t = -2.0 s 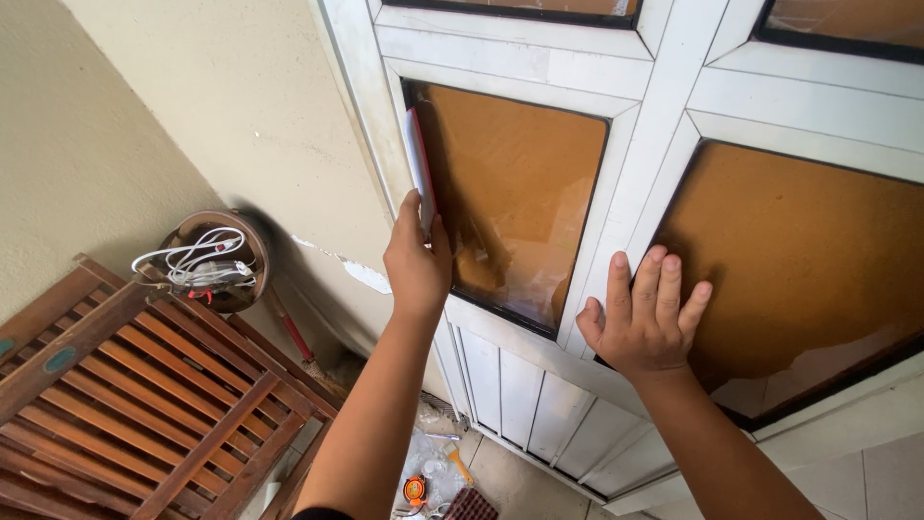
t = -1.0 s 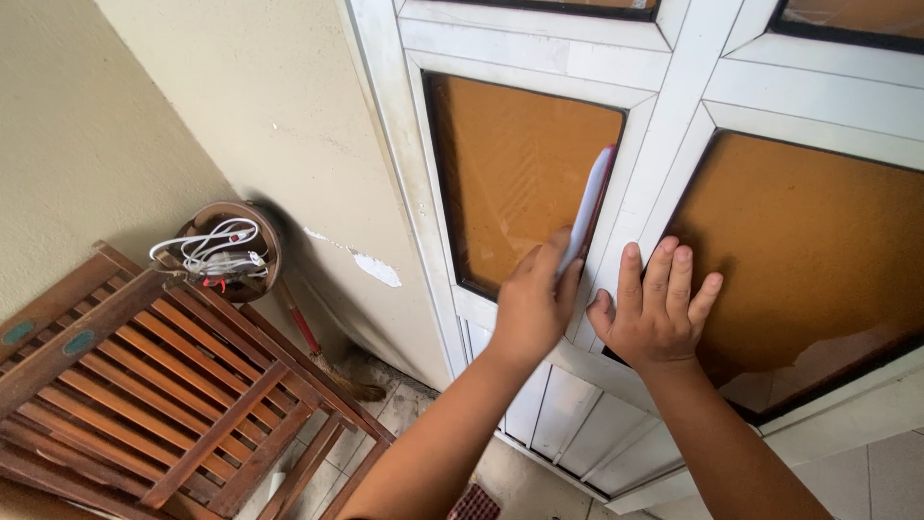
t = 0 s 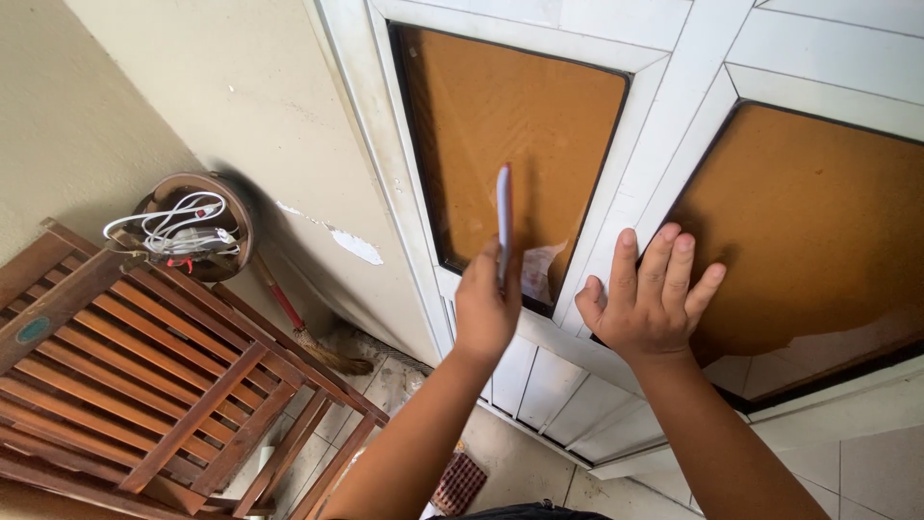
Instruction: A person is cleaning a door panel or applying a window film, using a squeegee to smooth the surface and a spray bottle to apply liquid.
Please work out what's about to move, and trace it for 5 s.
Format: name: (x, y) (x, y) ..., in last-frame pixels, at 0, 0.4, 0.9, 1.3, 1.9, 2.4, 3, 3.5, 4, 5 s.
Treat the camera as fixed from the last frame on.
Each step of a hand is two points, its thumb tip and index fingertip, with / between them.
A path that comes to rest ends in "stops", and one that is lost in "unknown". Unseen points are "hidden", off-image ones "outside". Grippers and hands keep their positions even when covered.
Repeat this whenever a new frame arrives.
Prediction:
pale blue squeegee with pink blade: (504, 231) (561, 250) (446, 219) (417, 201) (498, 230) (558, 247) (370, 344) (295, 497) outside outside
left hand: (514, 260)/(503, 245) (562, 282)/(557, 265) (460, 248)/(439, 224) (429, 234)/(410, 212) (501, 254)/(493, 240) (559, 283)/(553, 261) (383, 355)/(360, 343) (306, 498)/(296, 502) outside (356, 519)/outside
right hand: (592, 283)/(626, 232) (589, 284)/(626, 233) (592, 285)/(626, 232) (591, 285)/(621, 233) (593, 283)/(626, 232) (595, 282)/(627, 230) (573, 305)/(606, 252) (485, 446)/(469, 421) outside (422, 465)/(423, 440)

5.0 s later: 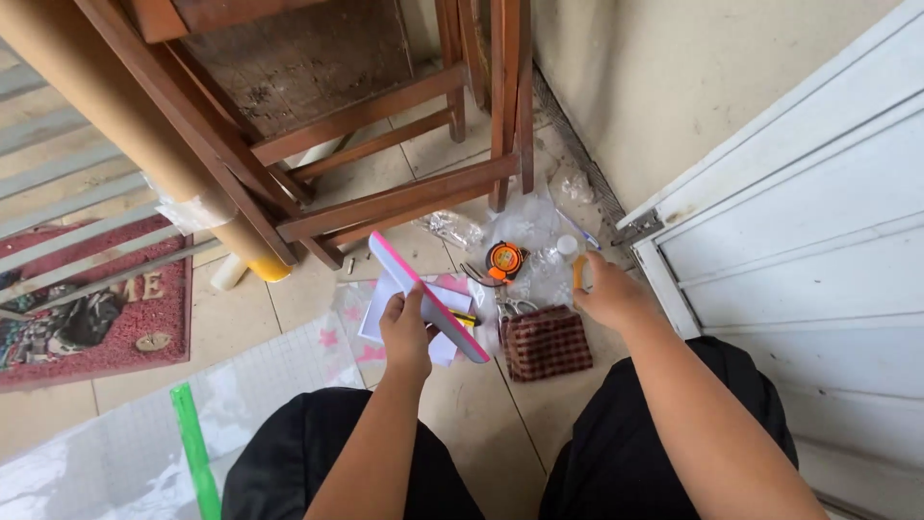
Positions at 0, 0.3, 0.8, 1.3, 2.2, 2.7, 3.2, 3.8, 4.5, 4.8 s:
pale blue squeegee with pink blade: (424, 299) (421, 319) (415, 290) (489, 221) hidden hidden hidden hidden hidden hidden
clear plastic bottle: (553, 272) (553, 272) (543, 271) (530, 290) hidden hidden hidden hidden hidden hidden
small white bottle cap: (567, 246) (567, 246) (561, 247) (613, 235) hidden hidden hidden hidden hidden hidden
left hand: (417, 289)/(421, 302) (413, 309)/(390, 281) (418, 301)/(415, 273) (583, 343)/(507, 211) unknown
right hand: (568, 293)/(586, 257) (564, 277)/(574, 233) (545, 255)/(560, 242) (563, 234)/(591, 221) unknown

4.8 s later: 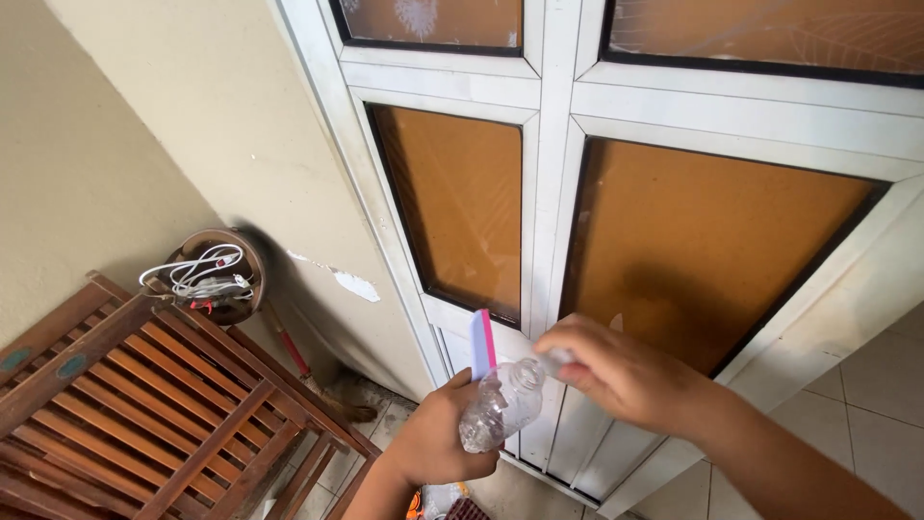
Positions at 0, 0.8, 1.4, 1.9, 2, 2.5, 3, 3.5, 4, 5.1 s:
pale blue squeegee with pink blade: (484, 358) (510, 327) (430, 361) (337, 356) (334, 363) (321, 292) (325, 287) (345, 363) (321, 357) (311, 345)
clear plastic bottle: (502, 404) (558, 368) (461, 328) (378, 326) (370, 332) (380, 251) (379, 251) (397, 359) (389, 369) (389, 365)
small white bottle cap: (557, 357) (550, 378) (539, 333) (530, 291) (528, 283) (554, 315) (542, 292) (501, 310) (492, 326) (494, 334)
left hand: (492, 454)/(490, 427) (563, 420)/(536, 362) (389, 396)/(430, 348) (334, 369)/(341, 343) (320, 374)/(334, 349) (332, 287)/(327, 283) (320, 286)/(322, 283) (336, 384)/(345, 361) (325, 389)/(331, 364) (332, 382)/(329, 354)
right hand: (567, 368)/(545, 358) (536, 385)/(544, 354) (455, 317)/(463, 316) (498, 271)/(474, 269) (531, 273)/(501, 271) (559, 302)/(531, 292) (545, 295)/(533, 267) (504, 323)/(501, 292) (493, 346)/(492, 315) (492, 350)/(493, 316)

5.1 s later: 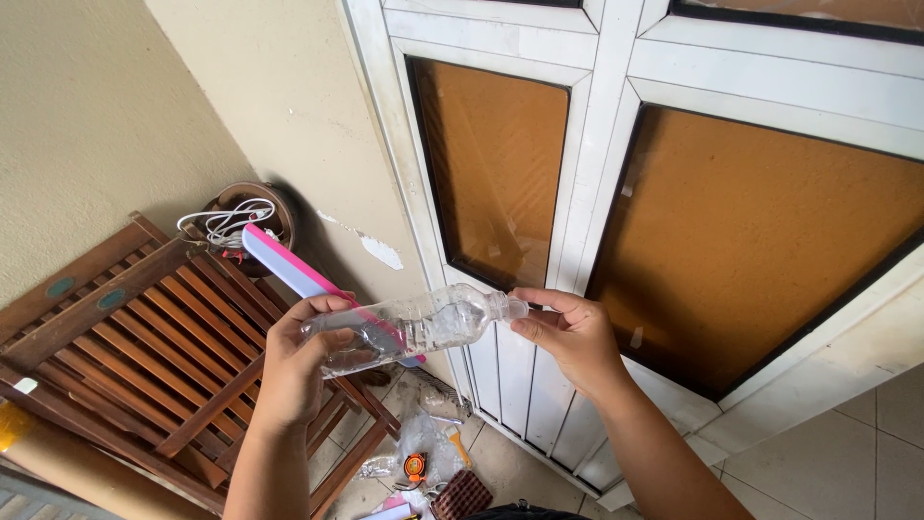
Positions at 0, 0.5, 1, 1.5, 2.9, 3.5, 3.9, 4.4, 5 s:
pale blue squeegee with pink blade: (332, 299) (333, 299) (337, 299) (350, 307) (357, 295) (355, 289) (347, 284) stops
clear plastic bottle: (407, 328) (407, 331) (410, 331) (415, 330) (364, 279) (362, 271) (354, 265) stops
small white bottle cap: (515, 309) (514, 312) (516, 314) (520, 306) (505, 113) (512, 92) (458, 83) (458, 81) (511, 117)
left hand: (350, 338)/(349, 310) (364, 342)/(359, 314) (367, 341)/(360, 316) (358, 335)/(361, 314) (320, 283)/(345, 285) (320, 276)/(346, 277) (311, 271)/(339, 273) stops
right hand: (512, 326)/(516, 292) (510, 327)/(519, 294) (514, 329)/(521, 297) (518, 322)/(525, 290) (495, 123)/(512, 137) (501, 91)/(521, 111) (452, 86)/(460, 105) (452, 85)/(456, 105) (507, 123)/(505, 147)

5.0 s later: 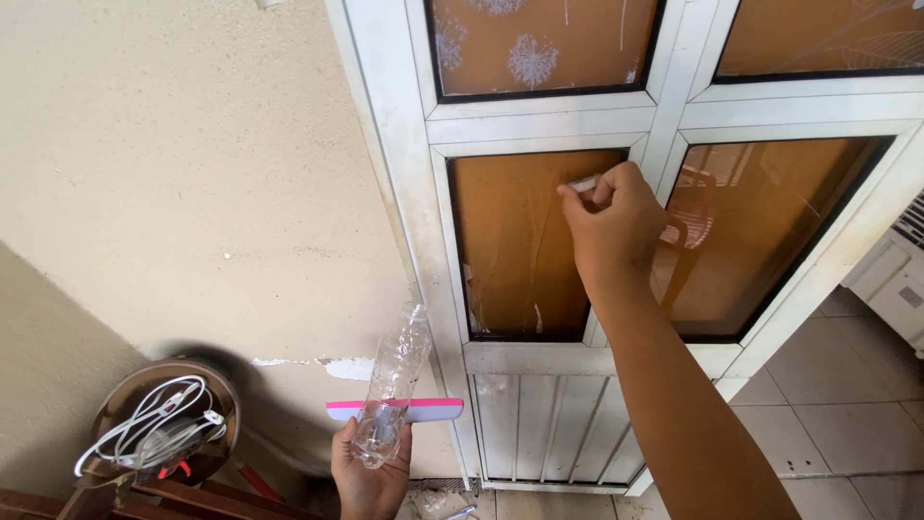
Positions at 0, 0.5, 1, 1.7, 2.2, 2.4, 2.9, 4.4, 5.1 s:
pale blue squeegee with pink blade: (393, 410) (374, 432) (349, 498) (351, 516) (376, 510) (353, 512) outside outside outside
clear plastic bottle: (393, 386) (381, 412) (374, 481) (369, 498) (378, 482) (376, 491) (392, 492) outside hidden
small white bottle cap: (585, 185) (540, 284) (414, 399) (403, 415) (415, 407) (417, 409) (427, 412) outside hidden
left hand: (351, 419)/(374, 406) (334, 443)/(357, 428) (313, 519)/(334, 484) outside/(333, 508) (326, 503)/(351, 498) (320, 519)/(334, 510) outside/(336, 519) outside outside
right hand: (569, 192)/(601, 209) (532, 296)/(558, 295) (422, 421)/(407, 388) (405, 433)/(395, 413) (424, 419)/(400, 400) (423, 419)/(409, 404) (426, 413)/(425, 411) outside (451, 492)/(435, 472)

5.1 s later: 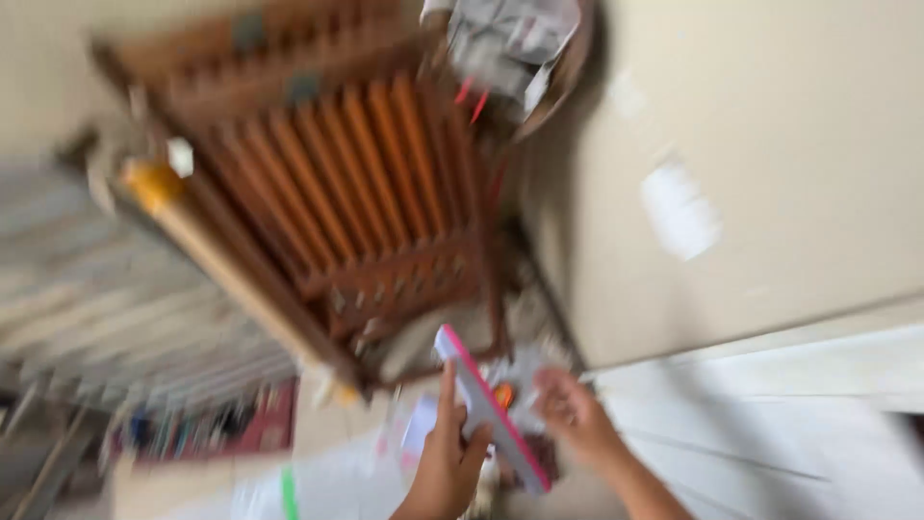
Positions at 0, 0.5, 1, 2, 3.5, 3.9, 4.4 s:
pale blue squeegee with pink blade: (488, 409) (836, 331) outside outside outside outside outside
left hand: (483, 427)/(446, 364) outside/(647, 370) unknown
right hand: (534, 409)/(537, 375) (823, 430)/(807, 360) outside outside outside outside outside

